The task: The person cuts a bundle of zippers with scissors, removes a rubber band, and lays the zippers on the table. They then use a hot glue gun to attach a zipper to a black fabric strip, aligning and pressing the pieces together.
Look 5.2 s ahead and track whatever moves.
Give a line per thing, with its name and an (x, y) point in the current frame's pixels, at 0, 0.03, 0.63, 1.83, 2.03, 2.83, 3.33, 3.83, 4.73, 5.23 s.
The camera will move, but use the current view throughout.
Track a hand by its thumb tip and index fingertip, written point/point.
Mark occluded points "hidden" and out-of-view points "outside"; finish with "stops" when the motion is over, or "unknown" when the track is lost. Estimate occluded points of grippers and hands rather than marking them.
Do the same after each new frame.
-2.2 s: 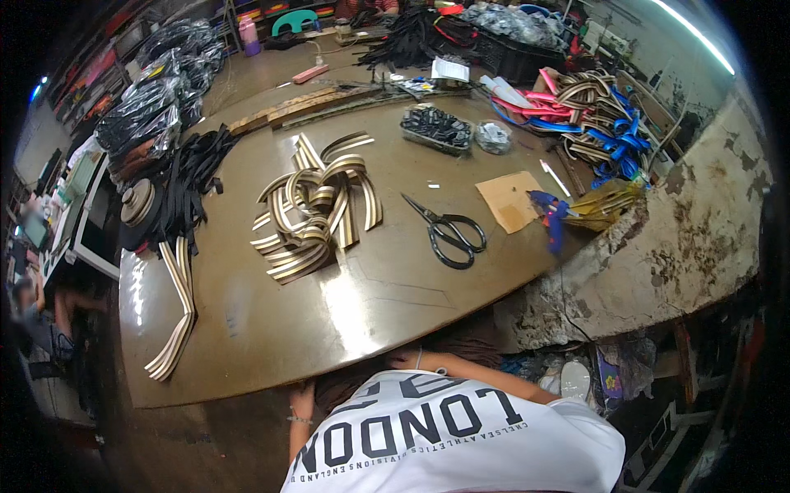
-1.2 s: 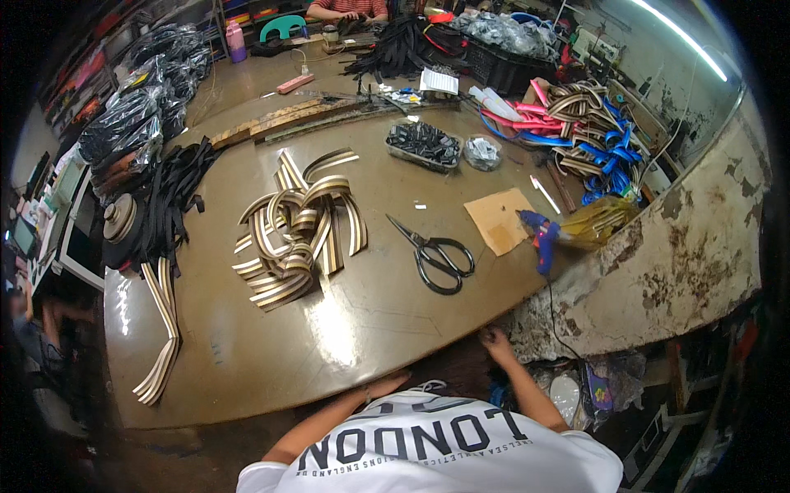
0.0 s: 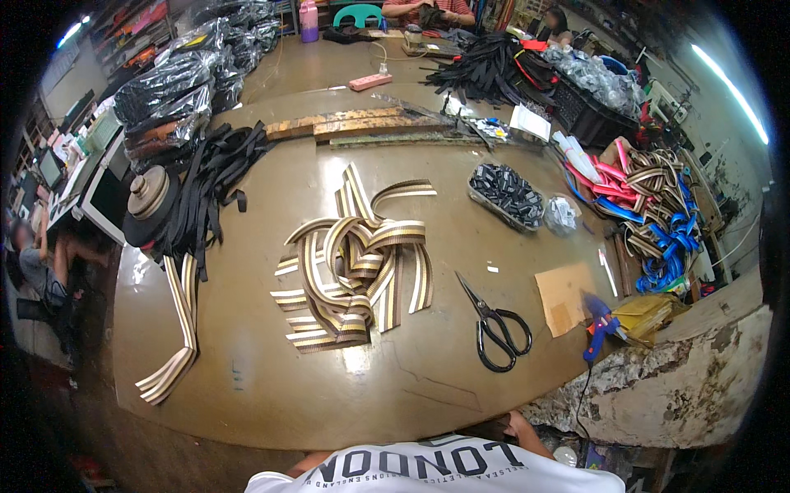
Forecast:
black-handled scissors: (492, 323) (492, 323) (492, 323) (499, 320) (449, 352) (391, 335) (379, 351) (384, 344) (381, 358) (382, 362)
bunch of striped straps: (327, 320) (327, 320) (327, 320) (330, 311) (341, 302) (319, 310) (315, 302) (325, 299) (314, 323) (314, 330)
left hand: (340, 403)/(341, 397) (339, 402)/(340, 396) (349, 396)/(352, 388) (310, 291)/(328, 287) (324, 294)/(342, 291) (321, 312)/(324, 290) (292, 302)/(320, 284) (308, 311)/(339, 298) (335, 316)/(330, 286) (341, 317)/(335, 290)
right hand: (499, 409)/(493, 413) (497, 409)/(491, 412) (499, 396)/(501, 388) (479, 343)/(494, 315) (429, 373)/(451, 318) (391, 373)/(414, 328) (383, 381)/(404, 341) (382, 371)/(405, 336) (388, 375)/(400, 347) (383, 385)/(399, 362)

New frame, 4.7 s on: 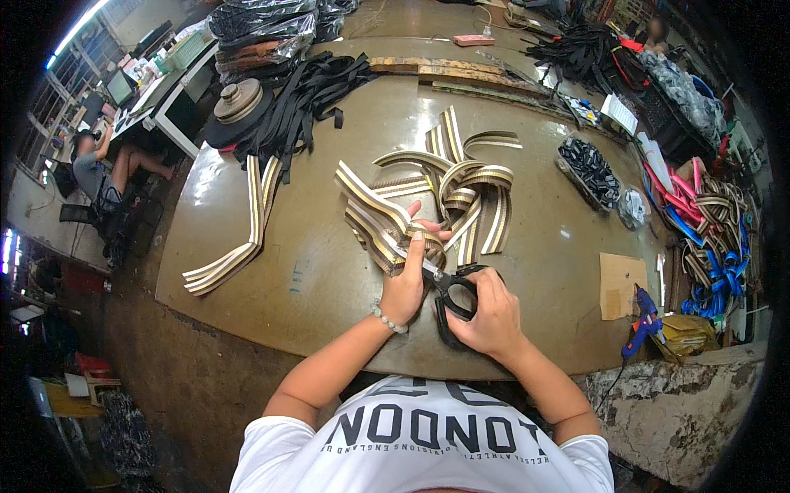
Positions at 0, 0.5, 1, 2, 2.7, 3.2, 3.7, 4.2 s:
black-handled scissors: (447, 287) (446, 293) (455, 282) (470, 246) (461, 243) (454, 258) (447, 258) (447, 263)
bunch of striped straps: (397, 232) (397, 237) (217, 220) (256, 248) stops
bunch of striped straps: (459, 195) (459, 195) (459, 195) (425, 205) (413, 194) (423, 196) (432, 199) (429, 208)
left hand: (417, 233)/(416, 207) (423, 234)/(421, 211) (228, 231)/(214, 216) (407, 192)/(417, 193) (412, 202)/(416, 199) (393, 187)/(420, 187) (384, 195)/(429, 194) (428, 206)/(441, 199)
right hand: (448, 307)/(468, 280) (440, 316)/(461, 297) (450, 306)/(478, 281) (461, 269)/(493, 257) (452, 260)/(478, 253) (446, 279)/(475, 262) (436, 281)/(469, 264) (437, 282)/(468, 270)

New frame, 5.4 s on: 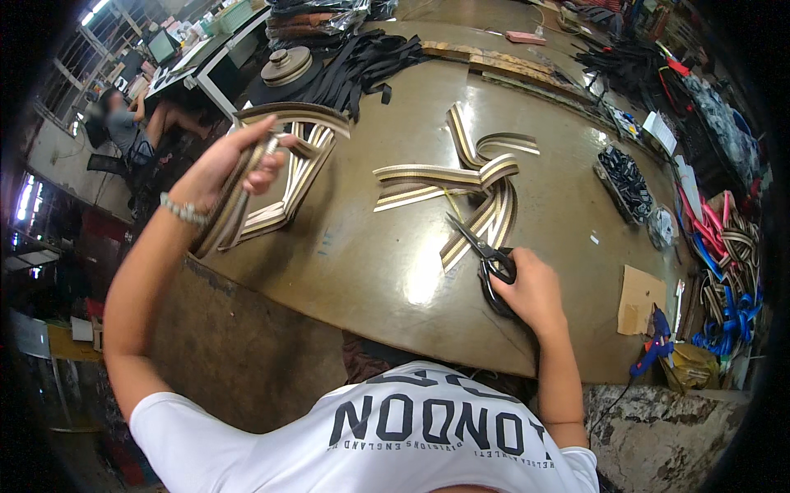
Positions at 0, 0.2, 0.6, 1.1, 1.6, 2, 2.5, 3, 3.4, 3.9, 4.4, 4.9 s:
black-handled scissors: (488, 256) (503, 260) (541, 227) (523, 232) (557, 226) (573, 229) (508, 264) (476, 247) (481, 248) (471, 250) (473, 255) (464, 253)
bunch of striped straps: (262, 148) (330, 203) (470, 254) (269, 117) (277, 208) stops
bunch of striped straps: (484, 170) (484, 170) (484, 170) (484, 170) (484, 170) (494, 164) (420, 112) (424, 217) (425, 224) (417, 224) (410, 222) (408, 225)
small bundle of striped straps: (494, 216) (494, 216) (494, 216) (494, 216) (494, 216) (494, 216) (498, 161) (498, 205) (495, 205) (487, 207) (481, 209) (478, 209)
left hand: (276, 120)/(293, 146) (360, 222)/(379, 211) (496, 302)/(472, 312) (286, 132)/(287, 141) (301, 217)/(260, 183) (480, 174)/(496, 158) (412, 82)/(419, 91) (409, 183)/(423, 173) (415, 193)/(428, 178) (400, 193)/(418, 176) (396, 194)/(413, 175) (393, 195)/(424, 180)
right hand: (489, 274)/(511, 264) (497, 259)/(513, 262) (482, 254)/(493, 240) (489, 239)/(493, 241) (544, 229)/(523, 235) (574, 228)/(534, 224) (480, 269)/(499, 250) (460, 264)/(492, 260) (467, 267)/(499, 267) (457, 268)/(488, 273) (462, 275)/(494, 274) (451, 277)/(484, 276)

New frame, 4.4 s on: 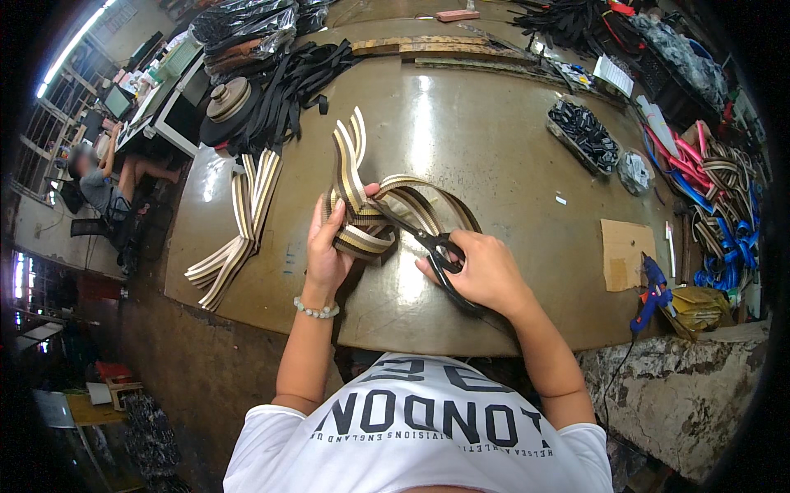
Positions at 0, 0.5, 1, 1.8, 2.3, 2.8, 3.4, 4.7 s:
black-handled scissors: (430, 244) (420, 244) (414, 251) (418, 251) (416, 252) (414, 255) (411, 267) (446, 228)
yellow tie band: (400, 200) (400, 200) (400, 200) (400, 200) hidden hidden hidden (386, 127)
bunch of striped straps: (359, 226) (360, 228) (365, 204) (384, 206) (381, 209) (379, 218) (292, 224) (233, 239)
small bundle of striped straps: (422, 197) (422, 197) (330, 244) (330, 244) (330, 244) (330, 244) (330, 244) (376, 159)
left hand: (337, 201)/(352, 179) (337, 202)/(365, 181) (324, 195)/(355, 164) (383, 191)/(415, 184) (334, 206)/(394, 179) (324, 218)/(392, 199) (248, 199)/(277, 188) (359, 156)/(374, 147)
right hand: (420, 266)/(457, 259) (409, 271)/(447, 263) (401, 283)/(437, 249) (406, 275)/(445, 259) (406, 279)/(446, 250) (410, 284)/(446, 254) (408, 285)/(441, 273) (432, 252)/(470, 231)

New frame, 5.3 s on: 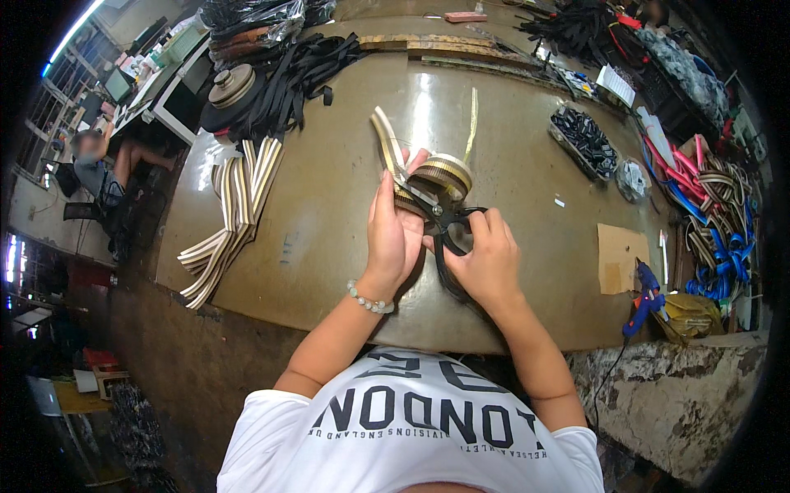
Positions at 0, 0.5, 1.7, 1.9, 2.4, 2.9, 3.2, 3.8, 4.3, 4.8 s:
black-handled scissors: (442, 222) (432, 236) (492, 216) stops
yellow tie band: (469, 145) (437, 196) (394, 241) (395, 235) (385, 231) (363, 206) (317, 198) (356, 236) (414, 299) (493, 273)
small bundle of striped straps: (426, 176) (415, 184) (383, 210) (379, 206) (366, 207) (292, 189) (243, 179) (321, 197) (216, 185) (223, 214)
left hand: (388, 174)/(413, 152) (378, 173)/(401, 167) (369, 175)/(395, 177) (354, 176)/(384, 180) (349, 173)/(377, 191) (251, 162)/(267, 165) (201, 150)/(225, 161) (285, 155)/(294, 168) (164, 165)/(176, 178) (226, 216)/(205, 213)
right hand: (430, 242)/(469, 227) (426, 259)/(457, 241) (418, 207)/(413, 198) (413, 234)/(410, 223) (456, 217)/(458, 212) (485, 243)/(487, 245) (435, 282)/(435, 284) (384, 244)/(374, 230) (451, 288)/(439, 283) (512, 265)/(515, 265)

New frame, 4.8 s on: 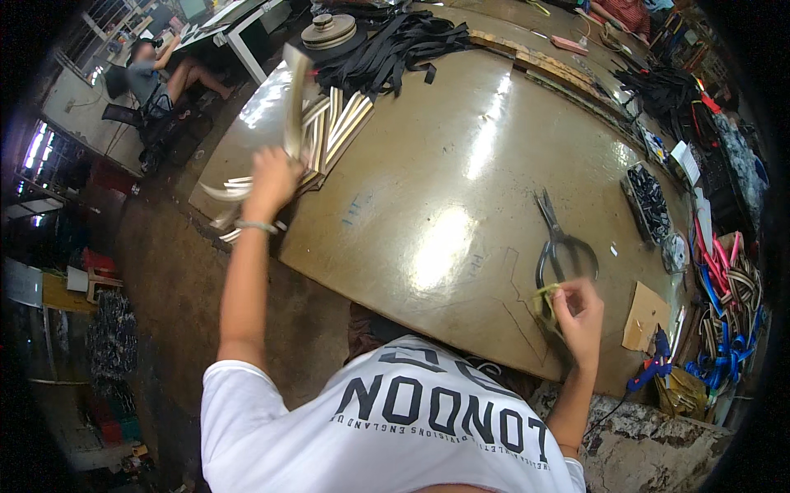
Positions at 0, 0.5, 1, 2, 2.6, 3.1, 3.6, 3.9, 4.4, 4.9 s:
yellow tie band: (543, 296) (538, 291) (562, 284) (603, 272) (596, 260) stops
stack of striped straps: (311, 166) (300, 186) (421, 216) (514, 224) (490, 224) (469, 214) (442, 208) (436, 204) (439, 205) (468, 215)
single striped strap: hidden hidden hidden hidden hidden (449, 196) (429, 156) (294, 86) (406, 141) (437, 210)
left hand: (291, 156)/(267, 147) (328, 203)/(291, 197) (399, 216)/(409, 223) (395, 217)/(379, 181) (459, 212)/(460, 202) (449, 191)/(450, 194) (418, 146)/(424, 143) (267, 97)/(295, 69) (415, 152)/(410, 136) (426, 213)/(421, 190)
right hand: (561, 293)/(563, 295) (573, 284)/(573, 273) (481, 228)/(488, 146) (664, 236)/(675, 233) (530, 280)/(544, 253) (530, 278)/(541, 258) (531, 277)/(541, 260) (532, 279)/(542, 262) (531, 280)/(540, 263) (537, 281)/(551, 258)

